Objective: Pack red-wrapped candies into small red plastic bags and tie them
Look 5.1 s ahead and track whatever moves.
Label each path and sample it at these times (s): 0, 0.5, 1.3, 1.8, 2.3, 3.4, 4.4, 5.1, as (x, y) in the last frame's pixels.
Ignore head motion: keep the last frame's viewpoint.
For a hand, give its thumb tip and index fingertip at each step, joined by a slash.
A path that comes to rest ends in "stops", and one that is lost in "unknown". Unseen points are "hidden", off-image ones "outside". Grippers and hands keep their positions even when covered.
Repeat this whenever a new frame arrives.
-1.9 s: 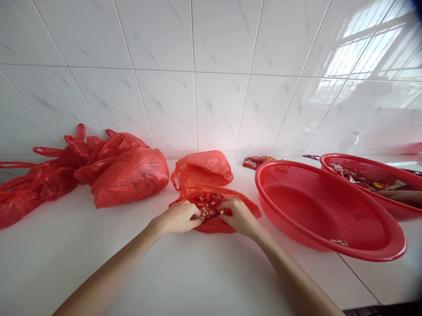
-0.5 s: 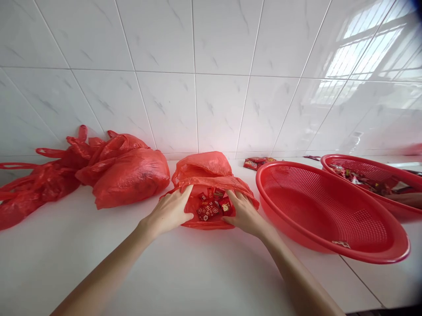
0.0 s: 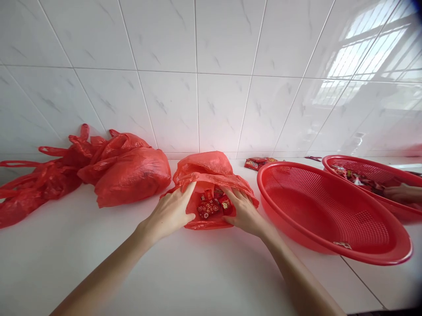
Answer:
small red and white wrapped candy: hidden hidden hidden hidden (218, 206) (222, 195) hidden hidden
left hand: (192, 214)/(195, 181) (215, 214)/(220, 203) (218, 205)/(224, 200) (213, 210)/(221, 207) (214, 207)/(225, 200) (220, 190)/(223, 193) (204, 180)/(207, 179) (184, 201)/(191, 192)
right hand: (226, 217)/(220, 186) (226, 212)/(224, 198) (230, 206)/(224, 192) (232, 206)/(232, 205) (226, 205)/(222, 200) (230, 198)/(228, 196) (223, 207)/(215, 201) (217, 222)/(220, 231)

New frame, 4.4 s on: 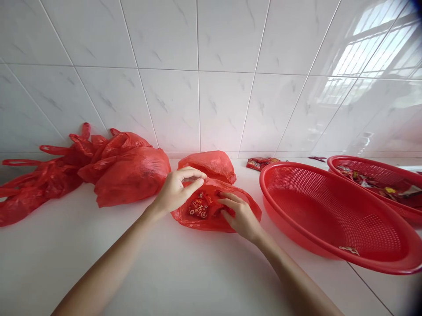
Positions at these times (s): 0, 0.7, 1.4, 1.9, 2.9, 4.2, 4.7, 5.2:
red plastic bag of candies: (214, 207) (215, 206) (207, 193) (193, 194) (199, 198) (219, 181) (219, 193) (218, 191)
left hand: (204, 180)/(208, 180) (184, 202)/(191, 193) (169, 168)/(173, 155) (160, 160)/(158, 143) (174, 165)/(171, 162) (174, 155)/(168, 163) (179, 173)/(172, 139) (200, 158)/(206, 163)
right hand: (224, 208)/(216, 202) (217, 223)/(221, 233) (224, 210)/(227, 198) (246, 189)/(245, 192) (237, 169)/(241, 155) (261, 139)/(248, 146) (247, 146)/(246, 153) (249, 144)/(247, 153)

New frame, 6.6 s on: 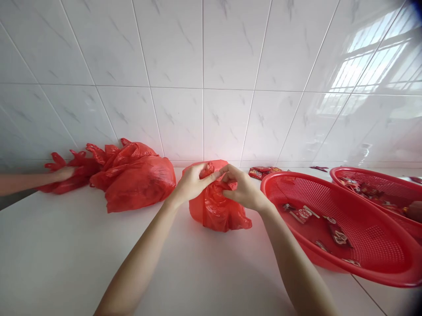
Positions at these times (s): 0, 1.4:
left hand: (222, 176)/(212, 180) (199, 180)/(198, 178)
right hand: (226, 192)/(219, 179) (237, 205)/(234, 207)

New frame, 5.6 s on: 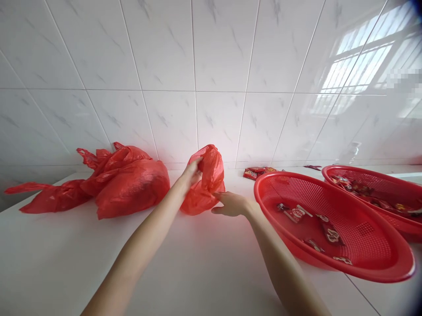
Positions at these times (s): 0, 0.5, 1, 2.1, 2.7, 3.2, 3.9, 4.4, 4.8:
empty red plastic bag: hidden hidden (188, 204) (202, 187) (208, 194) (218, 200) (207, 208) (209, 219) (206, 212)
puffy red plastic bag: (196, 200) (214, 192) (230, 185) (207, 176) stops

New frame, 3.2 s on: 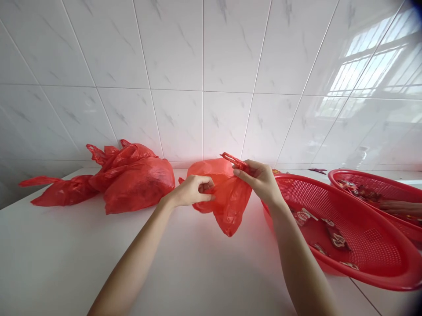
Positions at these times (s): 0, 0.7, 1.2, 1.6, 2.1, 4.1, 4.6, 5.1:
empty red plastic bag: (226, 200) (214, 207) (213, 218) (211, 211) (213, 210) (213, 219) (215, 214) (216, 214)
right hand: (236, 170)/(238, 175) (244, 204)/(240, 205) (227, 212)/(225, 215) (230, 213)/(227, 206) (225, 211)/(218, 212) (226, 211)/(213, 211) (240, 217)/(228, 203) (238, 216)/(229, 210)

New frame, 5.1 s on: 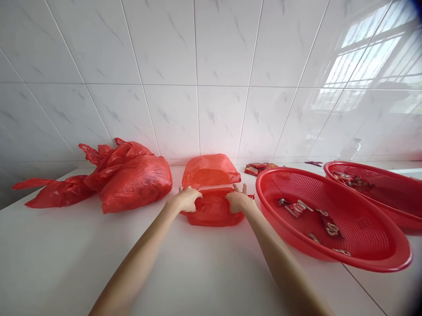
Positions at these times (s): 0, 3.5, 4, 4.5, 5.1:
handful of red-wrapped candies: (311, 217) (293, 210) (287, 199) (280, 188) (219, 181)
right hand: (236, 210)/(227, 205) (293, 215)/(289, 213) unknown

